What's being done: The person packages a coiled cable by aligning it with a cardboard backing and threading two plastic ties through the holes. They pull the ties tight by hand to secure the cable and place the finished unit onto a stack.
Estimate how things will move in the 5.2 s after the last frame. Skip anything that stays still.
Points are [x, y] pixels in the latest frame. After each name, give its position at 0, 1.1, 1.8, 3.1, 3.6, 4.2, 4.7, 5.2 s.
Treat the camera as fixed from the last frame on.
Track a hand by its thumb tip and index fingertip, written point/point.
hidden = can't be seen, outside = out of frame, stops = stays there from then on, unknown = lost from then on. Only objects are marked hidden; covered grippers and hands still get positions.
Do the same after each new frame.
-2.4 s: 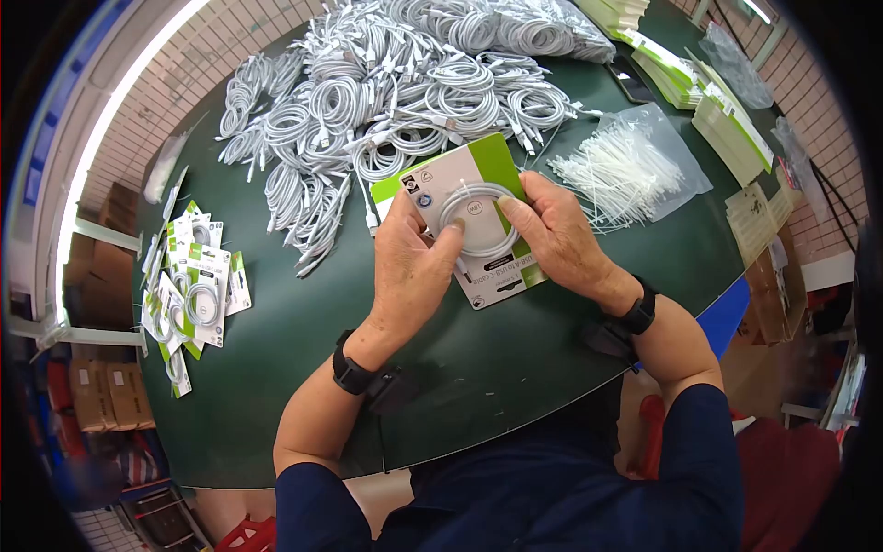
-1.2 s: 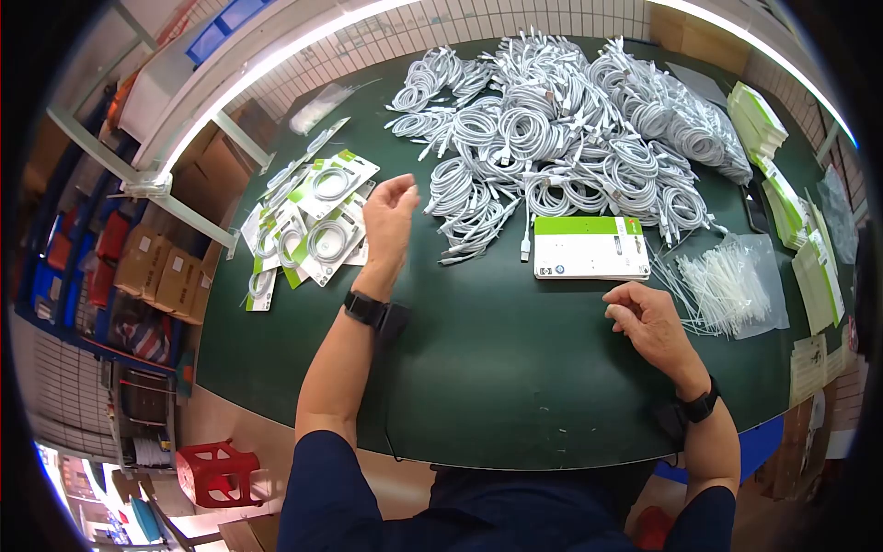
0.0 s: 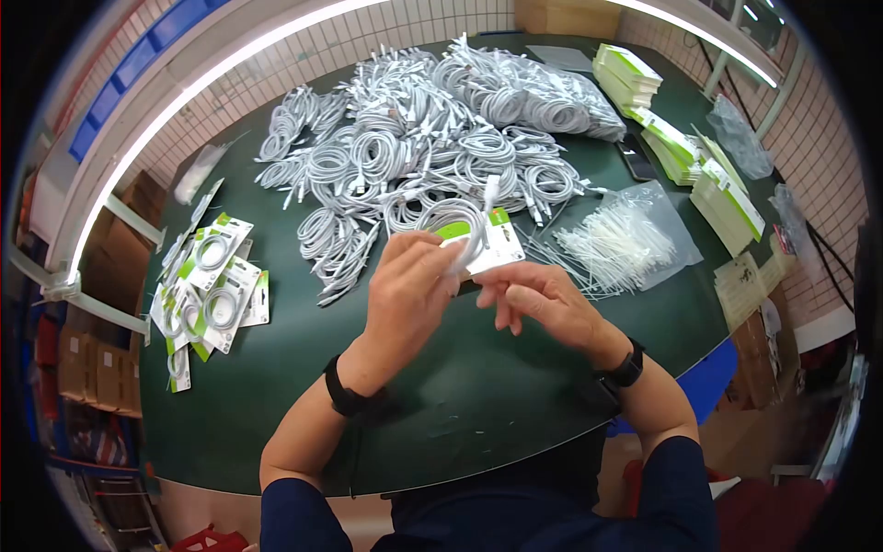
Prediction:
coiled white USB cable: [453, 235] [474, 289] [486, 313] [492, 267] [501, 286] [504, 280] [507, 281] [508, 287]
left hand: [452, 269]/[457, 238] [434, 254]/[467, 251] [489, 310]/[491, 298] [496, 296]/[501, 286] [492, 318]/[510, 308] [492, 301]/[507, 291] [487, 309]/[505, 297] [494, 337]/[514, 326]
right hand: [504, 289]/[485, 294] [497, 282]/[475, 284] [497, 320]/[506, 337] [516, 282]/[509, 226] [506, 321]/[497, 290] [513, 312]/[528, 279] [517, 306]/[527, 282] [528, 324]/[521, 301]

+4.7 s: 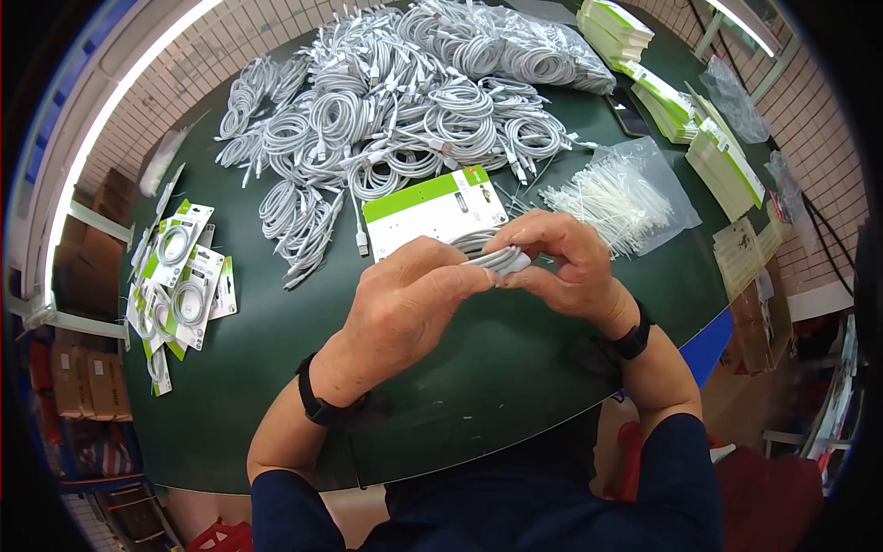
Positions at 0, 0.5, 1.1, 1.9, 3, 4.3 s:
coiled white USB cable: [488, 254] [490, 262] [510, 195] [530, 180] [456, 245] [464, 253]
green-and-white backing card: [433, 210] [433, 210] [433, 210] [444, 199] [433, 304] [447, 264]
left hand: [466, 288]/[487, 275] [476, 320]/[500, 308] [444, 246]/[444, 196] [412, 215]/[423, 193] [425, 297]/[451, 298] [459, 273]/[469, 266]
right hand: [502, 281]/[513, 253] [516, 304]/[506, 278] [515, 241]/[514, 225] [537, 216]/[539, 196] [469, 284]/[463, 268] [476, 298]/[472, 280]

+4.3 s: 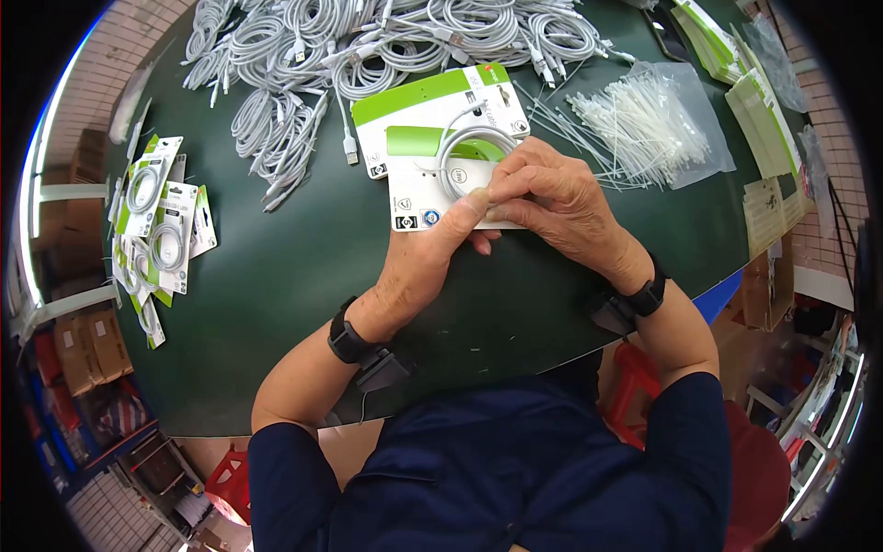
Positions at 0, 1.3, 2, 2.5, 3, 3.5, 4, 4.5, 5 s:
coiled white USB cable: [479, 164] [468, 188] [452, 157] [424, 137] [441, 157] [539, 279] [585, 321] [579, 328] [599, 333]
green-and-white backing card: [458, 178] [458, 194] [454, 162] [420, 142] [441, 152] [535, 258] [549, 295] [538, 302] [538, 309]
white plastic zip tie: hidden hidden hidden hidden [594, 109] [609, 131] [574, 138] [570, 129] [571, 138]
left hand: [472, 190]/[484, 180] [456, 188]/[458, 177] [437, 160]/[421, 136] [408, 143]/[392, 118] [428, 162]/[415, 141] [504, 269]/[529, 238] [514, 303]/[551, 272] [503, 309]/[542, 283] [500, 317]/[543, 290]
right hand: [491, 219]/[488, 198] [482, 239]/[474, 216] [542, 160]/[544, 134] [576, 129]/[576, 121] [590, 111]/[588, 102] [594, 124]/[589, 115] [572, 148]/[565, 142] [572, 148]/[562, 143] [569, 140]/[557, 129]

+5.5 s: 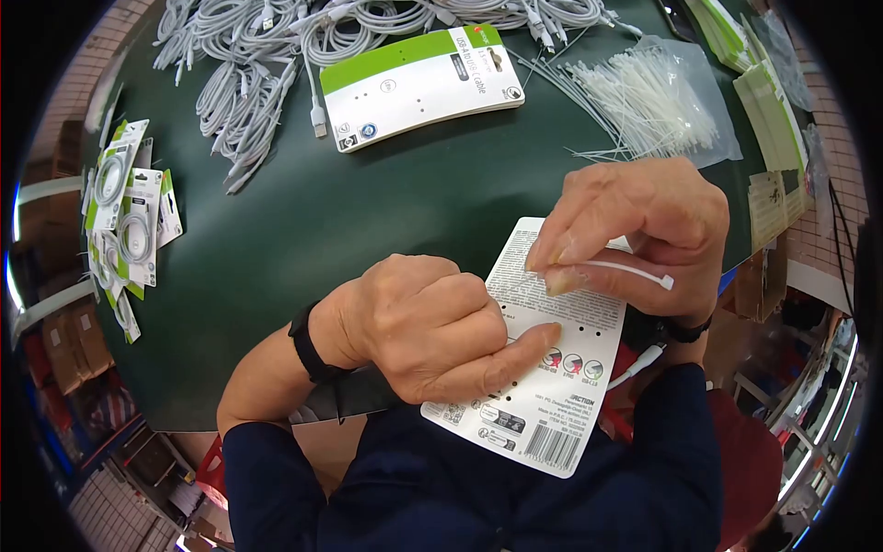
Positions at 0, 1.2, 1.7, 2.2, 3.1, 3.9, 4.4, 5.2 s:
coiled white USB cable: [628, 370] [630, 354] [502, 191] [490, 41] [499, 62] [494, 63] [491, 74] [510, 77]
green-and-white backing card: [535, 345] [534, 347] [468, 160] [490, 35] [491, 54] [492, 53] [487, 64] [501, 69]
white plastic zip tie: [614, 268] [551, 279] hidden hidden [509, 198] [496, 211] [500, 208] [537, 94]
left hand: [496, 345]/[547, 333] [502, 327]/[551, 309] [475, 194]/[475, 151] [466, 50]/[442, 21] [472, 67]/[434, 25] [477, 69]/[445, 18] [471, 83]/[434, 28] [495, 85]/[477, 61]
right hand: [546, 277]/[566, 257] [530, 293]/[530, 281] [667, 116]/[678, 89] [514, 171]/[491, 141] [502, 172]/[501, 153] [506, 214]/[511, 188] [501, 196]/[513, 177] [532, 147]/[523, 99]

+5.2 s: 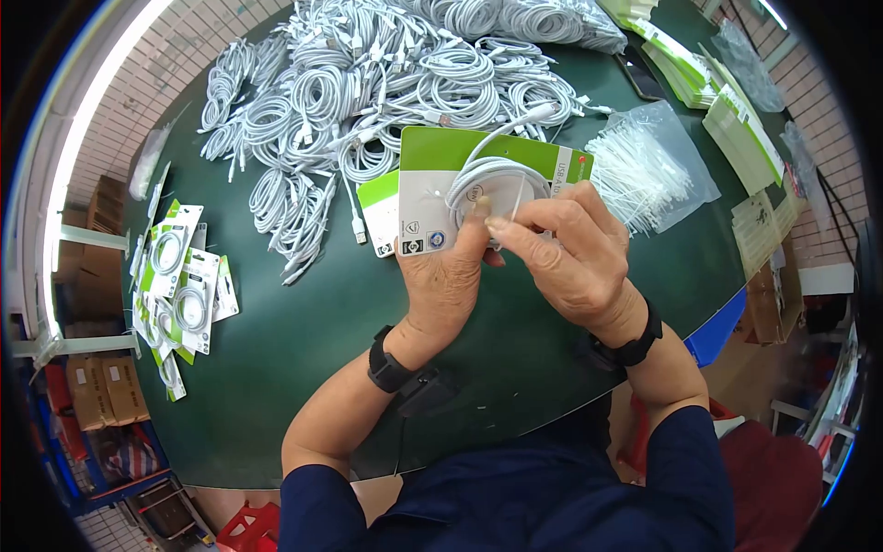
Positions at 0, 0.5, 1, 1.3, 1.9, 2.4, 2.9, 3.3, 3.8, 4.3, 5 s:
coiled white USB cable: [497, 196] [493, 198] [495, 198] [494, 197] [496, 198] [498, 198] [496, 199] [498, 198] [525, 228] [548, 263] [624, 338]
green-and-white backing card: [490, 190] [481, 183] [482, 183] [482, 182] [482, 184] [483, 184] [480, 184] [488, 191] [521, 209] [546, 243] [608, 311]
white plastic zip tie: [513, 210] [496, 258] [500, 264] [498, 266] [497, 267] [497, 267] [490, 261] [499, 259] [512, 280] [522, 304] hidden
left hand: [486, 205]/[473, 186] [478, 202]/[466, 184] [480, 201]/[468, 182] [478, 200]/[468, 184] [481, 202]/[472, 188] [484, 205]/[476, 194] [481, 204]/[476, 191] [487, 211]/[481, 196] [513, 224]/[494, 194] [537, 267]/[543, 245] [597, 344]/[591, 284]
right hand: [517, 247]/[501, 220] [523, 275]/[505, 261] [512, 257]/[506, 246] [512, 256]/[504, 249] [509, 255]/[503, 247] [509, 252]/[503, 246] [508, 255]/[494, 246] [506, 245]/[500, 233] [599, 155]/[584, 149] [568, 267]/[557, 219] [508, 236]/[508, 217]

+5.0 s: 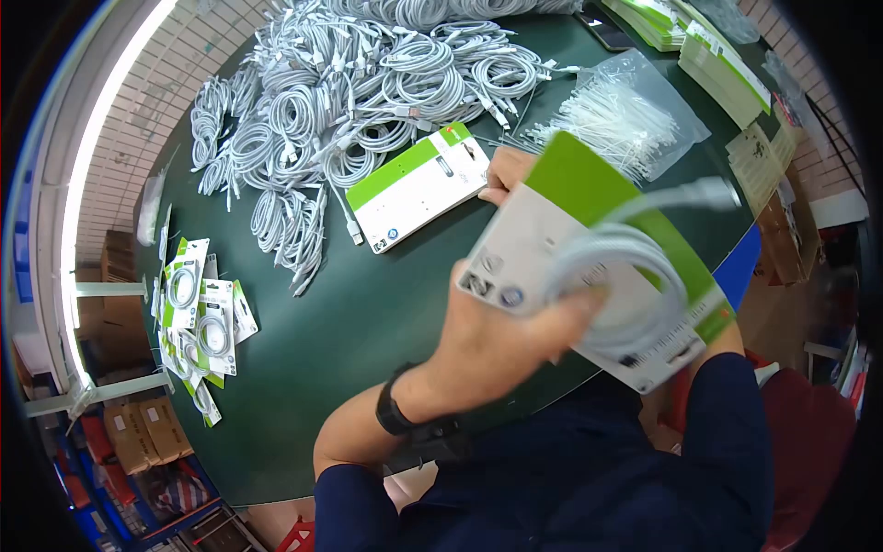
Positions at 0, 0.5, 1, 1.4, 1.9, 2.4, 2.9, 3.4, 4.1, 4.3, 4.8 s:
coiled white USB cable: [615, 290] [544, 305] [606, 316] [585, 316] [569, 304] [434, 220] [448, 260] [460, 252] stops
green-and-white backing card: [593, 265] [525, 293] [528, 306] [514, 311] [493, 293] [438, 210] [464, 244] stops
white plastic zip tie: hidden hidden [489, 239] [501, 234] [504, 218] hidden hidden hidden hidden hidden hidden
left hand: [586, 300]/[572, 240] [521, 305]/[533, 274] [518, 309]/[523, 280] [503, 300]/[501, 275] [495, 276]/[474, 262] [414, 249]/[350, 209] [431, 266]/[425, 221] [437, 261]/[441, 241] [427, 258]/[433, 240] [427, 255]/[431, 239] [431, 264]/[431, 250]
right hand: [492, 211]/[490, 192] [506, 268]/[498, 257] [508, 257]/[501, 245] [496, 255]/[508, 245] [495, 236]/[500, 230] [502, 191]/[490, 170] [490, 219]/[472, 189] [484, 229]/[478, 213] [491, 229]/[481, 214] [489, 230]/[479, 214] [483, 238]/[479, 221]

